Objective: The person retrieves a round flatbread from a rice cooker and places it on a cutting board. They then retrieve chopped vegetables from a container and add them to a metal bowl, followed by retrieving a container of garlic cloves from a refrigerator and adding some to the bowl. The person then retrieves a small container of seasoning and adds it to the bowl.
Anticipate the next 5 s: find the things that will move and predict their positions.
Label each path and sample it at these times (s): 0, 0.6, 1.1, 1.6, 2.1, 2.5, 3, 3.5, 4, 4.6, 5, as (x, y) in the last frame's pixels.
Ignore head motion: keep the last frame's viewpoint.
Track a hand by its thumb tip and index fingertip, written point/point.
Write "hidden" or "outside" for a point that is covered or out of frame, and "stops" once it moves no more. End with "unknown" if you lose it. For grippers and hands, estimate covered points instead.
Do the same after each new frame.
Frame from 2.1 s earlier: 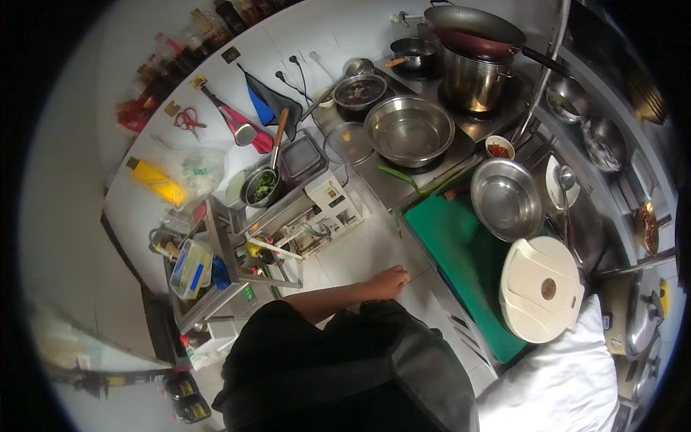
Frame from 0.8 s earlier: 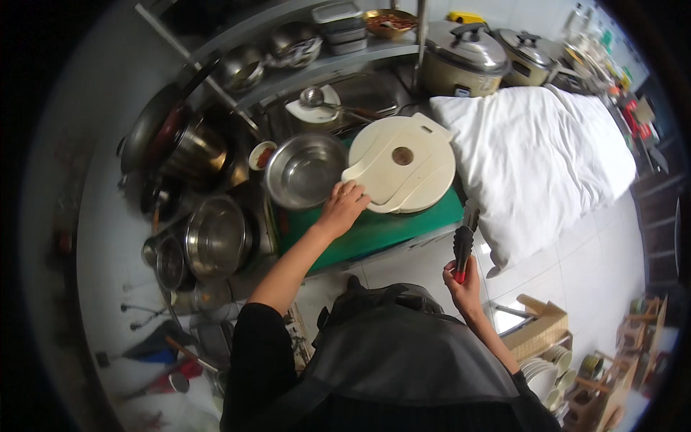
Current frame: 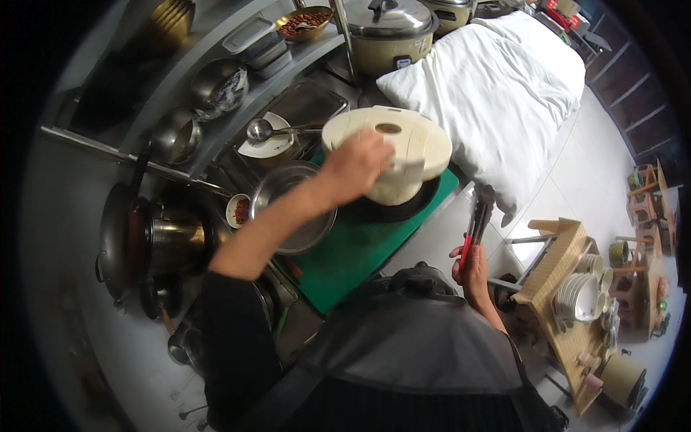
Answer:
cream electric griddle lid: (387, 140) (402, 67) (395, 69) (394, 73) (394, 73) (393, 75) (391, 76) (389, 76) (389, 78) (391, 79) (392, 141)
red-handled metal tongs: (475, 229) (432, 198) (431, 176) (431, 179) (423, 178) (417, 194) (416, 199) (413, 195) (397, 174) (421, 205) (501, 217)
round flatbread: (393, 191) (393, 191) (393, 191) (393, 168) (382, 166) (381, 168) (381, 167) (380, 166) (380, 159) (391, 175) (391, 175)
left hand: (386, 164)/(389, 154) (414, 17)/(410, 8) (380, 16)/(394, 12) (378, 15)/(389, 13) (383, 16)/(391, 14) (381, 18)/(393, 14) (379, 18)/(389, 15) (381, 19)/(387, 17) (378, 19)/(395, 7) (385, 23)/(387, 18) (362, 148)/(372, 144)
right hand: (472, 244)/(464, 238) (438, 212)/(438, 229) (438, 181)/(452, 201) (439, 182)/(452, 198) (434, 185)/(445, 201) (428, 197)/(434, 214) (426, 212)/(423, 227) (425, 212)/(419, 218) (404, 184)/(406, 182) (443, 219)/(440, 192) (518, 244)/(514, 225)

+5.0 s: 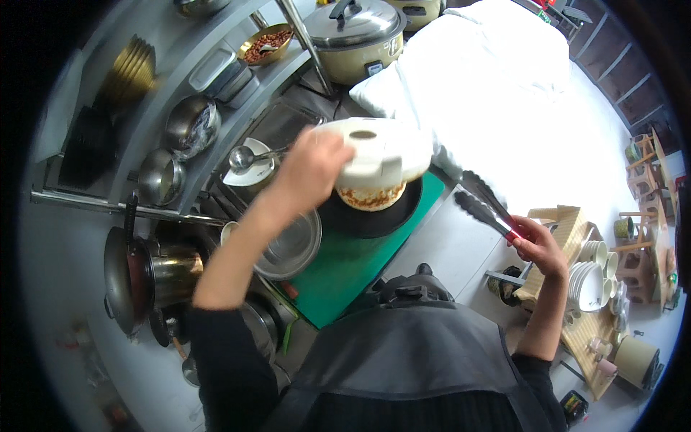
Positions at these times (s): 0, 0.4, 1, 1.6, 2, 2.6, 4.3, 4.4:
cream electric griddle lid: (370, 147) (367, 183) stops
red-handled metal tongs: (491, 211) (475, 182) (426, 167) (425, 162) (437, 173) hidden hidden hidden
left hand: (338, 159)/(348, 154) (352, 246)/(355, 242) (360, 280)/(349, 260) (373, 322)/(361, 312) (359, 306)/(349, 299) (337, 327)/(331, 322) (320, 337)/(315, 337) (318, 339)/(315, 340)
right hand: (512, 237)/(508, 217) (485, 206)/(487, 194) (434, 180)/(438, 169) (432, 167)/(438, 168) (453, 198)/(448, 187) (367, 282)/(356, 276) (357, 311)/(354, 308) (356, 311)/(353, 308)

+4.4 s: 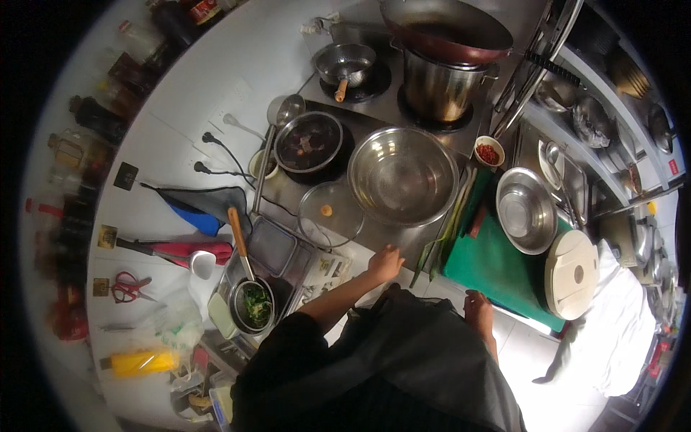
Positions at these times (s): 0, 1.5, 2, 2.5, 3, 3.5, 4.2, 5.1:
left hand: (402, 260)/(396, 255) (419, 273)/(416, 272) (392, 264)/(390, 261) (348, 171)/(348, 172) (352, 174)/(342, 175) (363, 208)/(366, 219) (355, 199)/(358, 210) (352, 279)/(348, 281)
right hand: (469, 298)/(468, 294) (460, 295)/(460, 291) (454, 291)/(452, 287) (458, 280)/(457, 276) (444, 255)/(443, 251) (434, 223)/(431, 231) (430, 230)/(427, 238) (459, 267)/(467, 257)

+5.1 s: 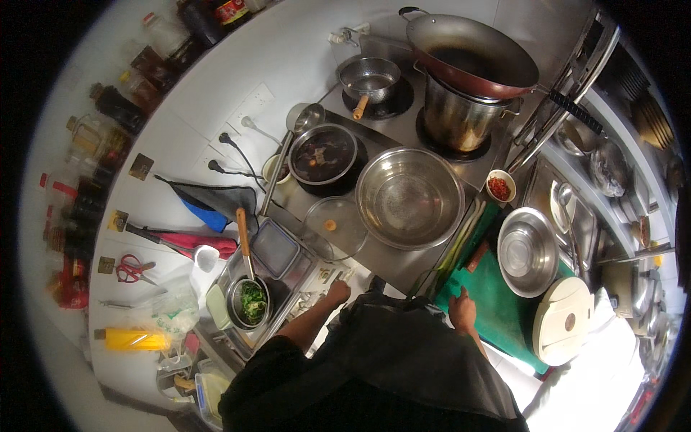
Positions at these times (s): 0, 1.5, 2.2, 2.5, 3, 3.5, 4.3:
left hand: (348, 292)/(345, 293) (350, 297)/(343, 298) (349, 298)/(343, 299) (347, 297)/(341, 298) (371, 239)/(377, 248) (375, 235)/(380, 243) (359, 309)/(361, 307)

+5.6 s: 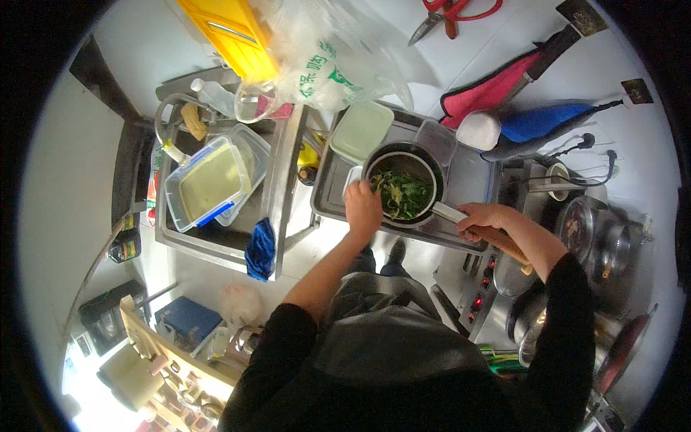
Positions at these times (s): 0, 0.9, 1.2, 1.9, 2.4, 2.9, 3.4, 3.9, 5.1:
wooden-handled mesh strainer: (402, 187) (406, 179) (405, 179) (426, 185) (476, 206) stops
chopped leafy greens: (401, 194) (403, 189) (404, 189) (431, 193) (472, 210) (478, 206) stops
left hand: (377, 190)/(367, 184) (413, 169)/(399, 167) (415, 168)/(400, 164) (430, 149)/(424, 142) (410, 162)/(404, 154) (424, 161)/(418, 161) (400, 157)/(396, 158) (402, 198)/(402, 186) (391, 189)/(375, 180)
right hand: (457, 228)/(455, 224) (448, 233)/(450, 226) (450, 231)/(450, 225) (466, 261)/(462, 244) (488, 288)/(490, 273) (490, 288)/(490, 272) (488, 287)/(487, 272) (486, 288)/(485, 272) (481, 283)/(483, 271)

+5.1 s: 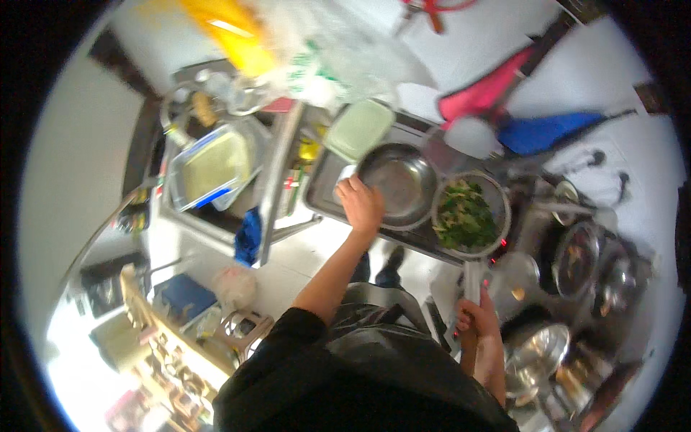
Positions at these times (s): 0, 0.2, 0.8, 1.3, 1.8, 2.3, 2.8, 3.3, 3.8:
wooden-handled mesh strainer: (471, 215) (471, 215) (476, 212) (429, 208) (386, 208) (362, 210) (287, 165) (214, 199) (183, 180)
chopped leafy greens: (464, 216) (465, 217) (470, 211) (423, 207) (387, 205) (364, 207) (293, 166) (235, 197) (242, 205)
steel mixing bowl: (396, 187) (401, 186) (305, 178) (172, 203) (142, 179) (137, 178) (217, 199) (225, 186) (226, 191)
left hand: (382, 192)/(367, 181) (374, 203)/(366, 202) (286, 226)/(282, 219) (161, 221)/(160, 222) (138, 199)/(123, 187) (136, 202)/(124, 186) (194, 223)/(189, 213) (211, 218)/(213, 207) (209, 226)/(208, 213)
right hand: (464, 301)/(469, 288) (466, 297)/(472, 289) (477, 292)/(481, 279) (439, 291)/(444, 275) (396, 292)/(404, 276) (374, 292)/(384, 271) (338, 274)/(347, 243) (316, 224)/(283, 195) (282, 215)/(253, 183)

